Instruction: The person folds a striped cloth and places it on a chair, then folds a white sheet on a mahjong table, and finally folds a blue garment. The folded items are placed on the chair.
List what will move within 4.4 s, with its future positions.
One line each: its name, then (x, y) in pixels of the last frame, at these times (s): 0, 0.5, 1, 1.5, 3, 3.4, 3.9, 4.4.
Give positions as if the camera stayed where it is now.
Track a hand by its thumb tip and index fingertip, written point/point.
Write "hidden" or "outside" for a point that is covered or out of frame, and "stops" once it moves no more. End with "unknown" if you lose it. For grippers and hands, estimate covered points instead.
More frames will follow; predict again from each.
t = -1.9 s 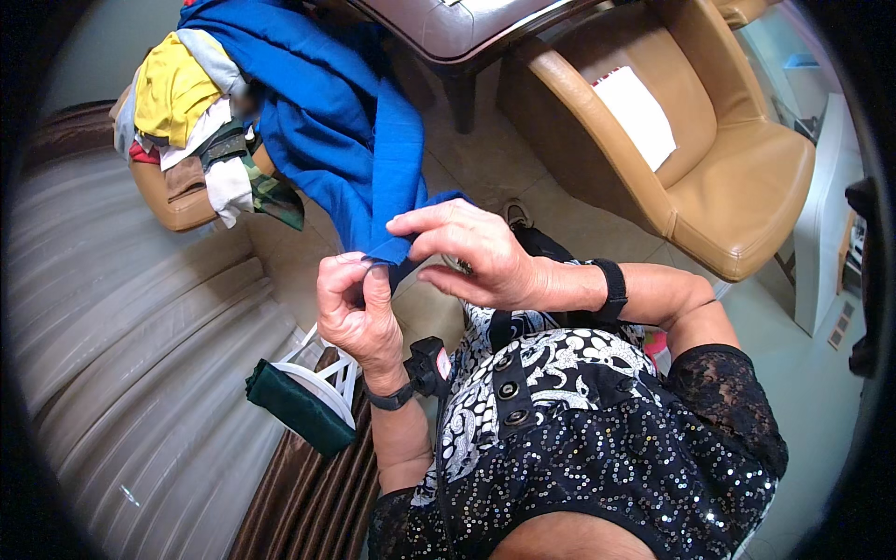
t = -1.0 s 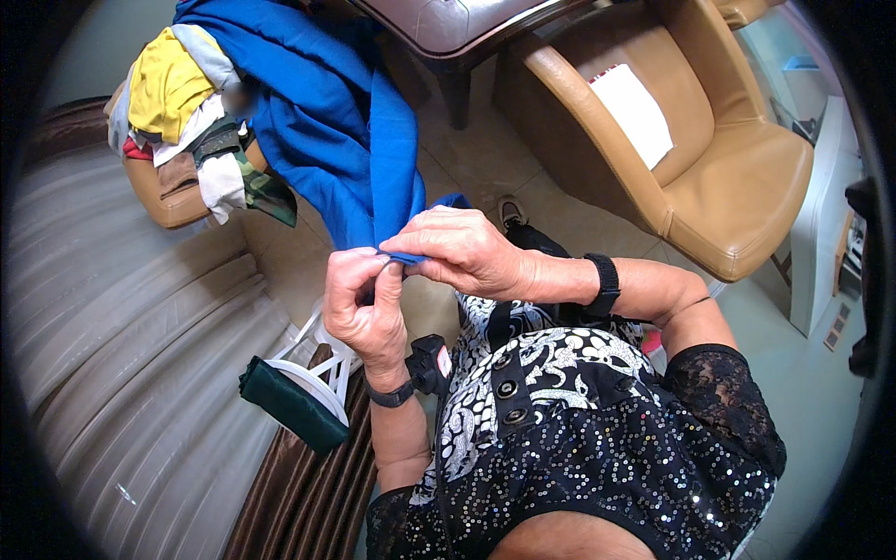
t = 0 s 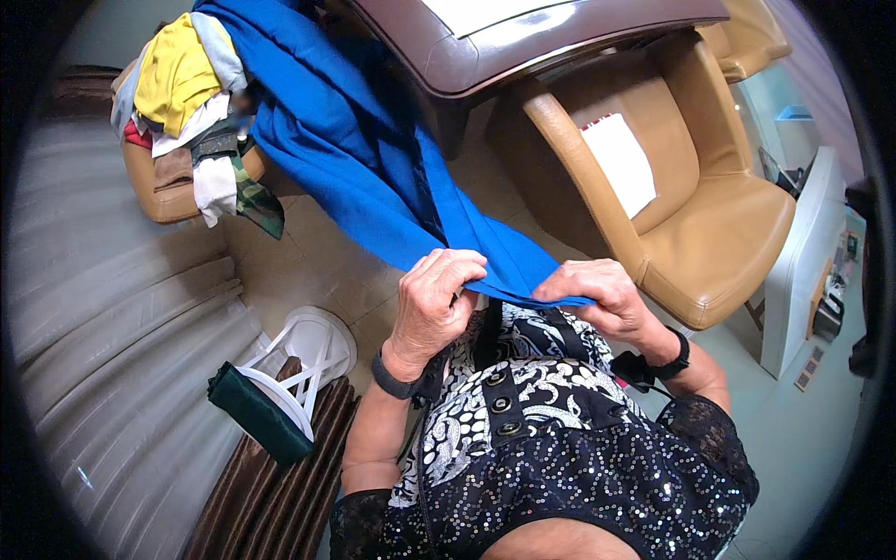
large royal blue cloth: (367, 161) (379, 160) (416, 154) (422, 150) (443, 152) (441, 140) (438, 136) (461, 129)
left hand: (464, 284)/(477, 272) (386, 229)/(397, 217) (385, 144)/(399, 133) (396, 132)/(403, 122) (371, 158)/(377, 151) (363, 144)/(371, 135) (355, 131)/(374, 115) (371, 110)/(379, 95)
right hand: (562, 312)/(545, 300) (602, 343)/(586, 338) (649, 348)/(632, 347) (701, 363)/(672, 370) (718, 395)/(700, 408) (728, 376)/(698, 388) (728, 346)/(719, 338) (753, 344)/(745, 329)

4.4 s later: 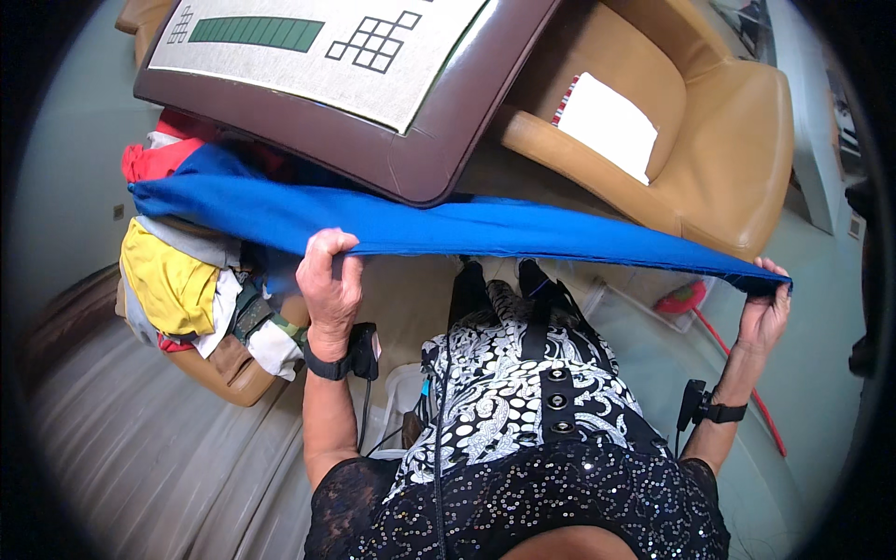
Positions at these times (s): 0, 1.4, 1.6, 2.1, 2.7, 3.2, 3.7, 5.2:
large royal blue cloth: (441, 228) (378, 258) (379, 260) (383, 249) (373, 249) (371, 264) (372, 272) (365, 270)
left hand: (353, 253)/(351, 244) (540, 296)/(534, 290) (542, 299)/(535, 291) (429, 285)/(428, 291) (344, 253)/(356, 237) (339, 291)/(350, 272) (338, 294)/(348, 274) (310, 328)/(320, 315)
right hand: (786, 285)/(776, 270) (545, 305)/(531, 273) (548, 302)/(538, 284) (555, 299)/(552, 294) (564, 295)/(565, 295) (558, 302)/(560, 306) (562, 305)/(563, 311) (561, 310)/(563, 315)

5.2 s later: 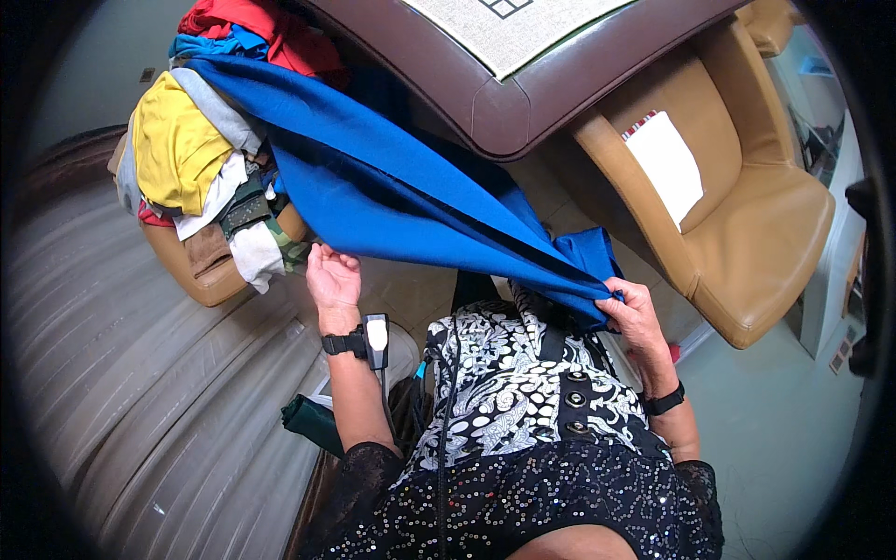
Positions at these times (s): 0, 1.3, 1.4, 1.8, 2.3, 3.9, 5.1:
large royal blue cloth: (403, 193) (398, 206) (397, 206) (408, 192) (421, 193) (495, 206) (603, 283)
left hand: (308, 245)/(324, 233) (271, 242)/(281, 223) (266, 241)/(272, 223) (278, 172)/(274, 166) (284, 123)/(294, 136) (379, 202)/(382, 193) (62, 221)/(97, 156)
right hand: (597, 297)/(597, 303) (591, 306)/(591, 311) (590, 307)/(591, 312) (587, 314)/(592, 319) (586, 319)/(594, 324) (699, 362)/(701, 359) (806, 328)/(801, 319)

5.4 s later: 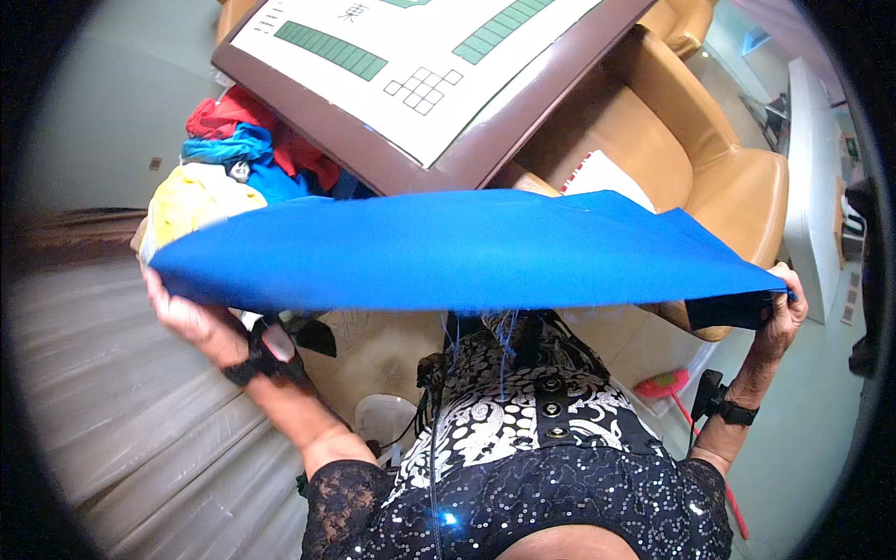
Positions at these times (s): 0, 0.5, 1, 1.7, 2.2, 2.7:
large royal blue cloth: (455, 252) (523, 338) (544, 288) (564, 68) (532, 103) (526, 117)
left hand: (145, 270)/(165, 237) (188, 366)/(167, 368) (344, 353)/(307, 308) (358, 48)/(335, 34) (331, 252)/(306, 237) (343, 229)/(322, 197)
right hand: (776, 284)/(767, 282) (767, 272)/(761, 270) (762, 272)/(762, 273) (827, 147)/(829, 141) (717, 150)/(719, 143) (713, 128)/(715, 125)

